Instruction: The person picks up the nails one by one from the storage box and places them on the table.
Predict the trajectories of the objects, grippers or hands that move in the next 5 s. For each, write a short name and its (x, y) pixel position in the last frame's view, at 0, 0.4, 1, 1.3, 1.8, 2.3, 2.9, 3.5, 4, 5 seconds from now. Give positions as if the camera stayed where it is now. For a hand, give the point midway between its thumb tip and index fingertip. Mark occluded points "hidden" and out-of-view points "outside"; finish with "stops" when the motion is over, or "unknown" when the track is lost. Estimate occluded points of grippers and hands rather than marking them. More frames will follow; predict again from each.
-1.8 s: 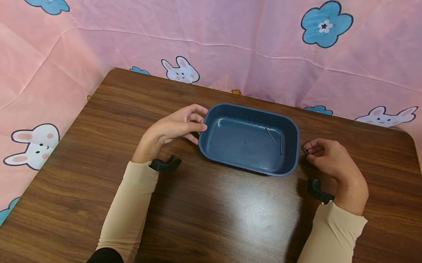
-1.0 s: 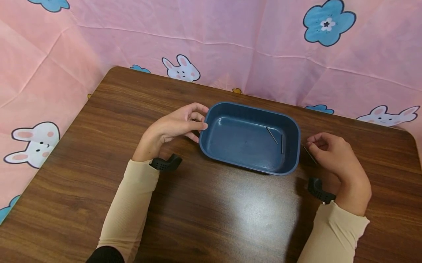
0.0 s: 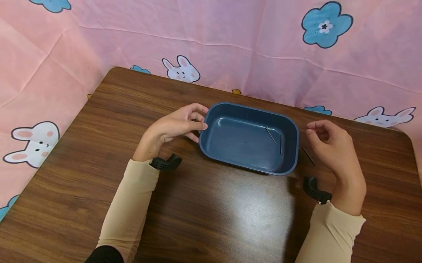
thin metal nail: (271, 136) (271, 136) (271, 136) (271, 136) (271, 136) (271, 136) (271, 136) (271, 136) (265, 132) (262, 134)
right hand: (301, 130) (303, 126) (292, 119) (285, 119) (271, 122) (267, 127) (261, 130) (261, 131) (259, 132) (259, 135)

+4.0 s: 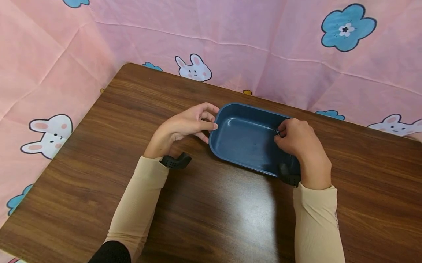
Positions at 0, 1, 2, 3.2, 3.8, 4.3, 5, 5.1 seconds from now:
right hand: (270, 134) (270, 137) (265, 141) (264, 137) (266, 140) (268, 143) (272, 145) (271, 145)

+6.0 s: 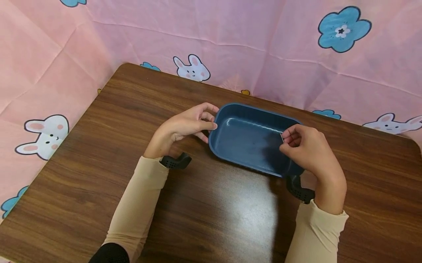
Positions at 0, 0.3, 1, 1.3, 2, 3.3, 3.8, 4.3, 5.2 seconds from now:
thin metal nail: (283, 139) (284, 138) (291, 137) (293, 136) (302, 137) (312, 140) (312, 142) stops
right hand: (275, 143) (277, 143) (283, 141) (286, 141) (295, 141) (306, 144) (305, 146) stops

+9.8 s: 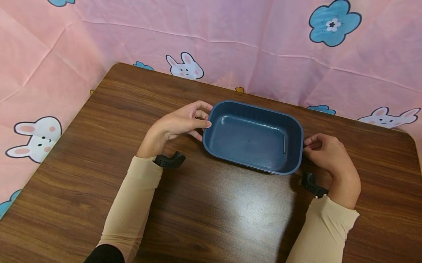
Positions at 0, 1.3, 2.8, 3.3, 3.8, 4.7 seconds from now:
right hand: (297, 147) (301, 132) (291, 118) (278, 123) (273, 128) (273, 141)

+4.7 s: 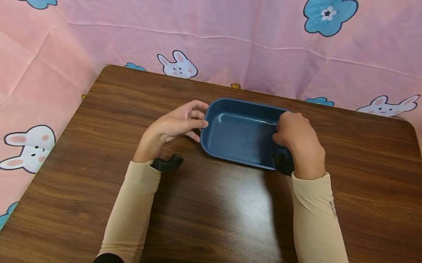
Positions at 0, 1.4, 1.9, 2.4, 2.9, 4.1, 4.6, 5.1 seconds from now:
thin metal nail: hidden (267, 136) (263, 137) (267, 132) (271, 130) (280, 126) (282, 125) (287, 125)
right hand: (272, 137) (264, 143) (258, 140) (262, 136) (265, 135) (271, 130) (272, 129) (279, 129)

